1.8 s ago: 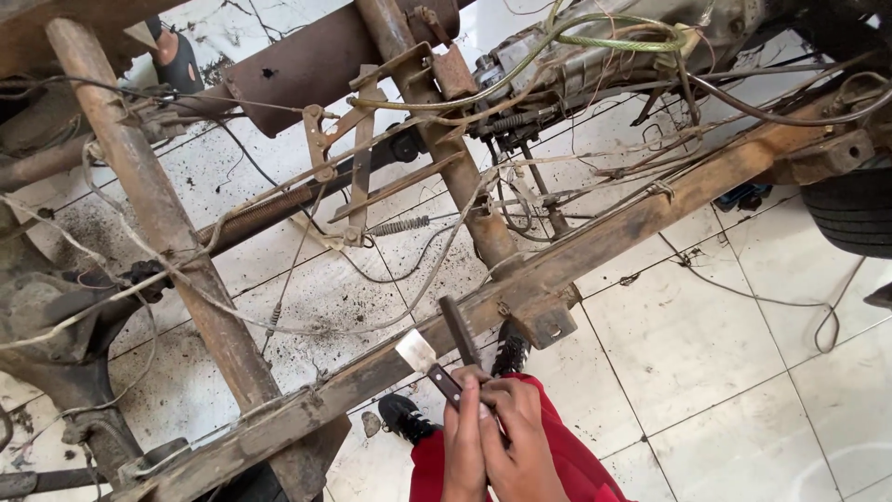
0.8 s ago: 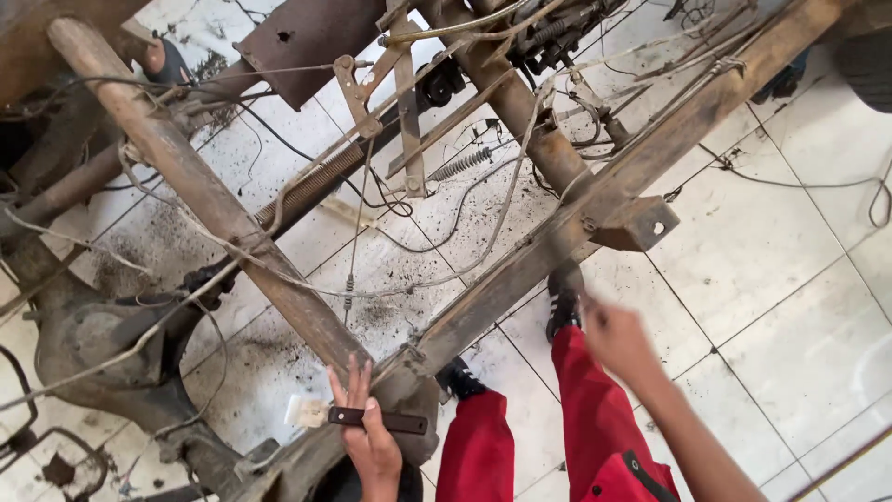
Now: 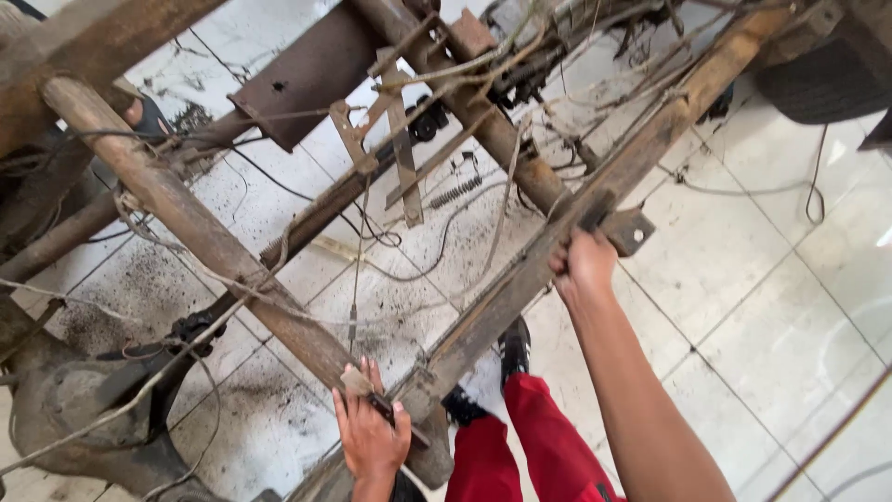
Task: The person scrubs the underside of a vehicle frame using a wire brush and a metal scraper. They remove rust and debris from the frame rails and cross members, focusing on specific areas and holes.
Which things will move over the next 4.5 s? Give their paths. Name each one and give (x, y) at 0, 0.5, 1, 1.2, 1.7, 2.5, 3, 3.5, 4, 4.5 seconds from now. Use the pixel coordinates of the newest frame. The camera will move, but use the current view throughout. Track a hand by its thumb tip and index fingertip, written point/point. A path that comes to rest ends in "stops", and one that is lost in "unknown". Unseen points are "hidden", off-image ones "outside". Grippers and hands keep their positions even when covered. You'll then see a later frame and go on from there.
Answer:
black wire brush: (581, 233) (551, 287) (545, 323) (582, 278) (485, 336) (298, 364) (319, 375) (345, 423) (339, 411) (350, 419)
metal scraper with dark handle: (382, 406) (378, 414) (383, 416) (378, 413) (339, 456) (323, 466) (334, 452) (326, 459) (316, 467) (303, 486)
left hand: (397, 412)/(368, 365) (394, 408)/(367, 365) (393, 411)/(368, 368) (394, 414)/(367, 370) (348, 445)/(323, 408) (325, 457)/(322, 451) (339, 448)/(351, 464) (327, 455)/(337, 448) (315, 465)/(325, 449) (304, 476)/(311, 468)
right hand: (572, 231)/(575, 224) (545, 285)/(550, 268) (542, 343)/(553, 315) (577, 304)/(588, 283) (496, 354)/(497, 330) (318, 351)/(325, 343) (336, 375)/(319, 361) (353, 413)/(344, 415) (337, 426)/(347, 420) (371, 420)/(348, 409)

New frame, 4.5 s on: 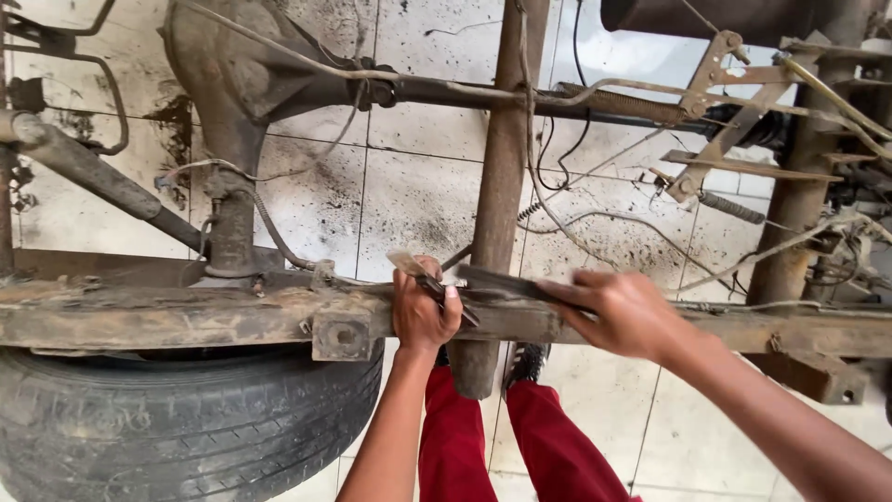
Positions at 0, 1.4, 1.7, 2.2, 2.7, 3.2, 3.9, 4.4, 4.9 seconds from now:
black wire brush: (532, 289) (498, 300) (493, 293) (496, 303) (502, 283) (689, 344) (516, 368) (507, 355) (553, 320)
metal scraper with dark handle: (433, 287) (426, 284) (426, 273) (415, 276) (427, 261) (425, 268) (462, 262) (474, 252) (494, 262)
left hand: (455, 285)/(442, 280) (449, 283)/(433, 270) (443, 271)/(430, 262) (441, 275)/(425, 258) (446, 265)/(429, 249) (445, 271)/(428, 261) (472, 271)/(459, 255) (490, 267)/(465, 254) (508, 273)/(501, 247)
right hand: (556, 310)/(534, 280) (524, 319)/(504, 297) (521, 318)/(489, 288) (524, 322)/(499, 289) (533, 310)/(510, 278) (683, 377)/(684, 345) (524, 375)/(512, 395) (512, 365)/(501, 368) (552, 331)/(535, 329)

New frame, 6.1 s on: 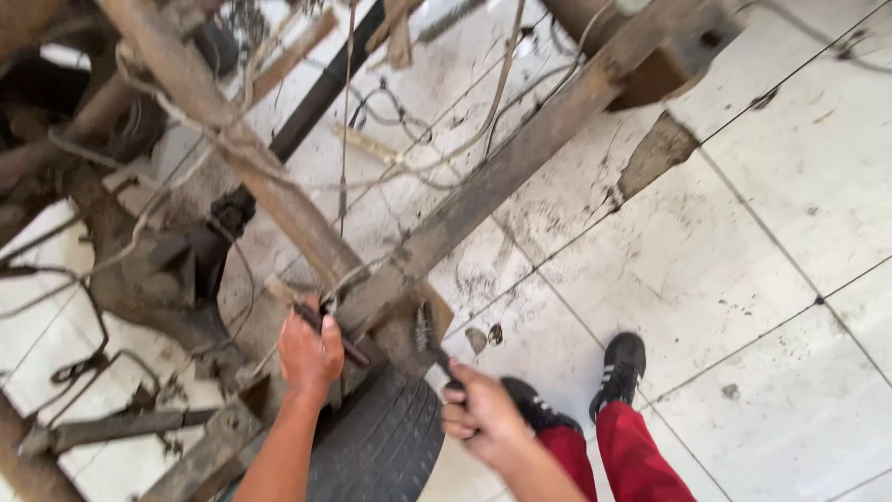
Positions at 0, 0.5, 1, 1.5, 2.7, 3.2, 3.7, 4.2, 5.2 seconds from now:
black wire brush: (445, 365) (425, 317) (453, 300) (451, 318) (428, 378) (423, 380) (413, 419) (398, 428) (395, 434)
metal scraper with dark handle: (316, 321) (315, 311) (321, 314) (341, 346) (438, 351) (447, 316) (453, 293) (466, 271) (430, 306)
left hand: (330, 319)/(317, 297) (333, 311)/(318, 290) (338, 316)/(325, 299) (350, 336)/(343, 324) (445, 365)/(445, 346) (439, 366)/(439, 345) (435, 410)/(425, 378) (419, 417)/(412, 385) (416, 419)/(412, 388)
right hand: (451, 359)/(454, 377) (431, 322)/(423, 330) (464, 323)/(453, 320) (473, 348)/(466, 323) (461, 363)/(447, 351) (468, 322)/(457, 317) (474, 293)/(447, 288) (490, 274)/(457, 273) (465, 292)/(428, 298)

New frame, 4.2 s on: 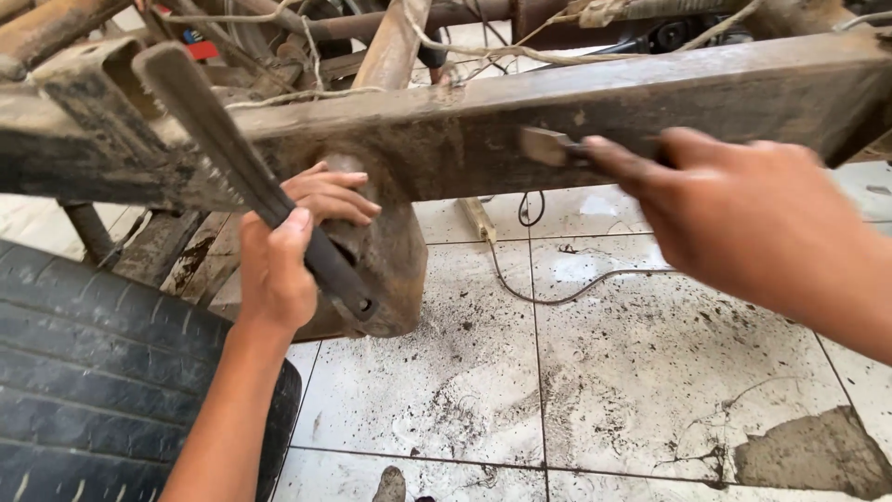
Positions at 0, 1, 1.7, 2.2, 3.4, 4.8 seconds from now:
black wire brush: (265, 195) (247, 179) (246, 211) (276, 220) (276, 187) (529, 125)
metal scraper with dark handle: (592, 156) (494, 144) (658, 154) (687, 158) (463, 177) outside
left hand: (305, 213)/(359, 215) (297, 204)/(353, 208) (296, 226)/(347, 220) (310, 214)/(350, 225) (321, 205)/(370, 203) (579, 131)/(572, 91)
right hand: (628, 198)/(576, 149) (563, 183)/(503, 127) (703, 198)/(661, 139) (722, 203)/(682, 126) (499, 195)/(457, 153) outside

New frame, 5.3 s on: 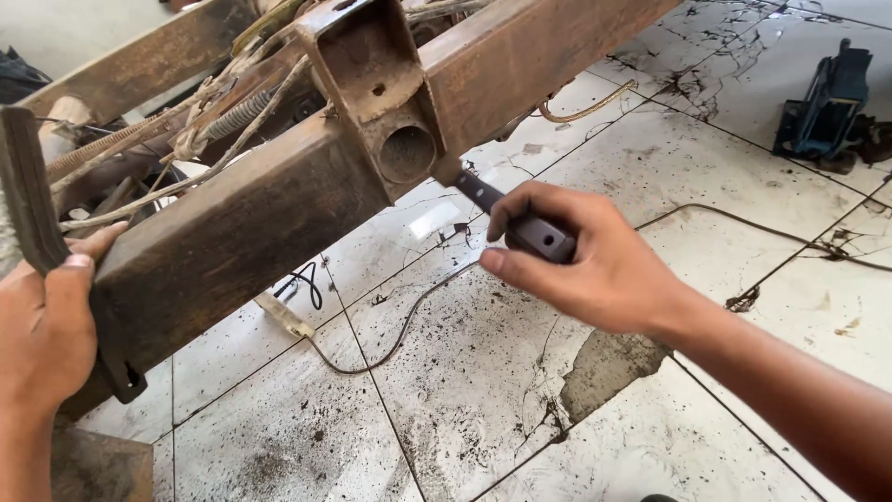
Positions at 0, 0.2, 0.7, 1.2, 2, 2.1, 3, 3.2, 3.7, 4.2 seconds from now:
black wire brush: (56, 258) (49, 255) (49, 236) (30, 245) (337, 248) (381, 296) (472, 346) (490, 350) (472, 201) (403, 150)
metal scraper with dark handle: (498, 206) (460, 212) (429, 160) (425, 152) (434, 183) (469, 203) (478, 390) (491, 400) (265, 267) (175, 155)
left hand: (75, 254)/(113, 234) (68, 252)/(96, 231) (72, 241)/(105, 216) (53, 243)/(92, 220) (338, 273)/(368, 289) (379, 307)/(399, 317) (475, 362)/(515, 360) (483, 359)/(524, 331) (310, 249)/(360, 238) (210, 156)/(210, 184)
right hand: (498, 258)/(495, 243) (455, 256)/(451, 242) (405, 175)/(401, 158) (423, 182)/(406, 149) (432, 215)/(412, 178) (470, 235)/(443, 197) (547, 410)/(534, 361) (539, 441)/(524, 359) (521, 248)/(510, 191) (394, 166)/(401, 148)

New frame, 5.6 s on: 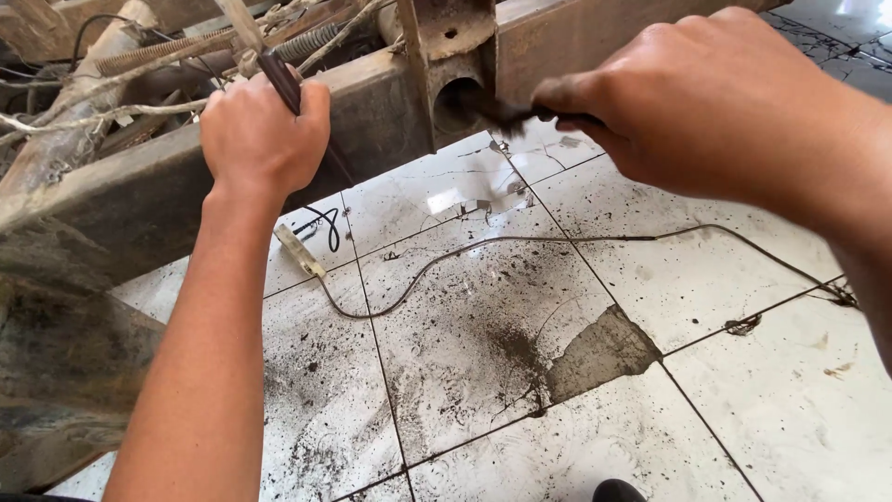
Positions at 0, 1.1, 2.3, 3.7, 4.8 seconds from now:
black wire brush: (537, 112) (498, 100) (449, 92) (525, 154) (463, 111)
metal scraper with dark handle: (283, 81) (280, 83) (277, 87) (285, 102) (263, 103)
left hand: (308, 81)/(287, 116) (309, 87)/(290, 122) (303, 85)/(285, 115) (303, 99)/(283, 128) (302, 103)/(285, 117)
right hand: (571, 117)/(554, 111) (512, 107)/(492, 109) (457, 138)/(471, 126) (579, 156)/(557, 143) (497, 146)/(482, 128)

